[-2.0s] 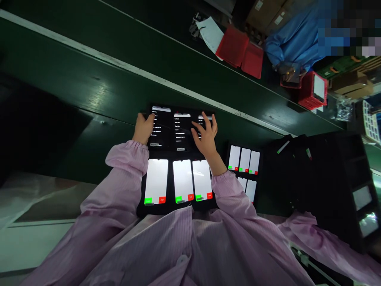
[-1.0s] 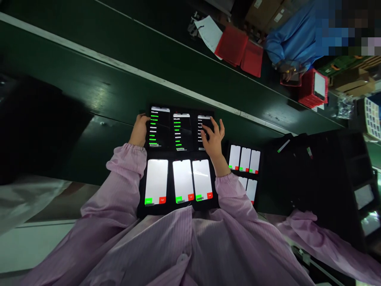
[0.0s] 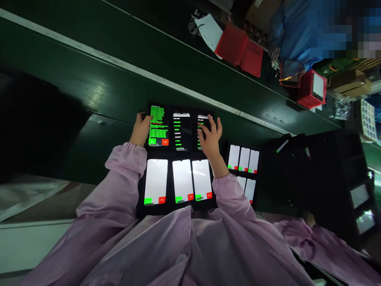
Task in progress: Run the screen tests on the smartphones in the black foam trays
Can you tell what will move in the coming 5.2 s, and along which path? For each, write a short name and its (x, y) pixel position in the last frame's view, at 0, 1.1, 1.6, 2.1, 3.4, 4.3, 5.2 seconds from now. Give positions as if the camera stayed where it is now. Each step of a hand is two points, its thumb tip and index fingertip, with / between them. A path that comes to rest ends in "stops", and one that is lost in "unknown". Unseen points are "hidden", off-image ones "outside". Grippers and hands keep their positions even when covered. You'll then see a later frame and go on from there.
left hand: (151, 116)/(148, 114) (149, 140)/(150, 130) (151, 139)/(147, 128) unknown
right hand: (196, 129)/(194, 124) (205, 149)/(199, 147) (179, 151)/(176, 148) (192, 147)/(188, 143) (190, 146)/(186, 142) (206, 147)/(201, 144) (221, 183)/(219, 182)

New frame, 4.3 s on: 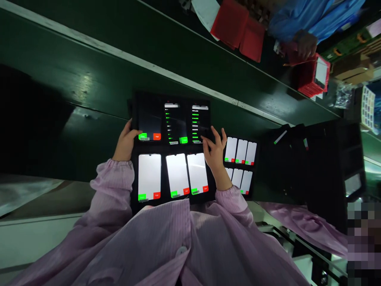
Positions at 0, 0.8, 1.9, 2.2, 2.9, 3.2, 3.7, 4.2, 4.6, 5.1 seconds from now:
black foam tray of six smartphones: (172, 150) (179, 150) (234, 165) (237, 167) stops
black foam tray of six smartphones: hidden hidden (166, 136) (170, 137) (176, 147) stops
left hand: (141, 127)/(137, 117) (142, 155)/(148, 157) unknown
right hand: (202, 140)/(197, 138) (218, 176)/(216, 175) (249, 185)/(248, 183) (208, 156)/(203, 155) (210, 164)/(207, 162) (184, 169)/(182, 158) (191, 169)/(188, 158) (176, 169)/(182, 158) (183, 166)/(191, 156) (184, 163)/(198, 156)

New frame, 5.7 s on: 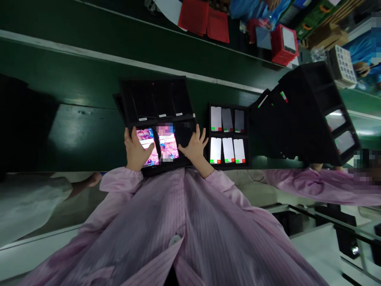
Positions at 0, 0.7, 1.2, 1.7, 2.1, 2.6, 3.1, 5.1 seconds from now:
left hand: (153, 145)/(134, 127) (144, 142)/(129, 131) (151, 120)/(129, 106) (155, 107)/(134, 90) (154, 103)/(132, 89) (153, 101)/(133, 87) (155, 100)/(133, 88) (148, 149)/(135, 132)
right hand: (177, 143)/(189, 132) (182, 147)/(180, 143) (178, 125)/(179, 119) (167, 112)/(173, 105) (163, 111)/(171, 103) (168, 108)/(176, 101) (174, 105)/(187, 101) (171, 148)/(167, 146)

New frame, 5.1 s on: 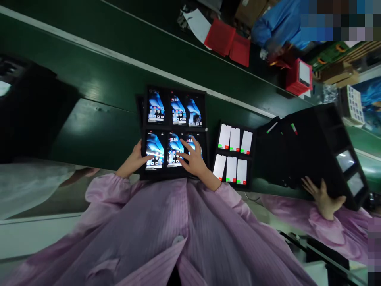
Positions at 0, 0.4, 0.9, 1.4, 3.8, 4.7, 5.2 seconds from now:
left hand: (153, 154)/(144, 135) (153, 165)/(142, 142) (155, 164)/(141, 141) (158, 160)/(139, 139) (148, 150)/(141, 130) (143, 142)/(140, 128) (155, 125)/(145, 108)
right hand: (176, 158)/(173, 155) (176, 169)/(173, 170) (179, 162)/(175, 158) (199, 166)/(194, 164) (182, 142)/(178, 136) (186, 135)/(184, 130) (180, 129)/(180, 125)

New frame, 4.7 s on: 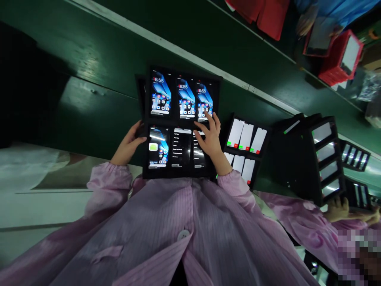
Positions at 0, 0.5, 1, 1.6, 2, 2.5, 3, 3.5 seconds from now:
left hand: (147, 135)/(144, 118) (160, 115)/(148, 92) (162, 116)/(147, 91) (163, 110)/(149, 89) (160, 107)/(149, 89) (155, 102)/(149, 90) unknown
right hand: (194, 130)/(191, 123) (187, 121)/(188, 117) (191, 123)/(190, 114) (187, 123)/(186, 116) (199, 124)/(198, 116) (204, 121)/(204, 115) (180, 112)/(180, 104) (177, 111)/(177, 103)

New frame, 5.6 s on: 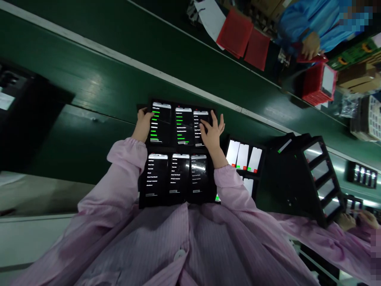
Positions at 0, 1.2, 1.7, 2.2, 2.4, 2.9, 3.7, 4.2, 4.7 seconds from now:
left hand: (151, 111)/(149, 106) (152, 112)/(149, 108) (150, 114)/(148, 109) (150, 132)/(147, 124) (153, 132)/(147, 122) (146, 131)/(147, 119) (152, 131)/(146, 117) (151, 128)/(146, 117) (150, 125)/(146, 118)
right hand: (200, 124)/(198, 120) (196, 128)/(194, 122) (203, 133)/(200, 127) (197, 144)/(194, 141) (193, 146)/(190, 141) (185, 145)/(183, 140) (188, 145)/(186, 138) (184, 144)/(183, 138) (202, 143)/(197, 141)

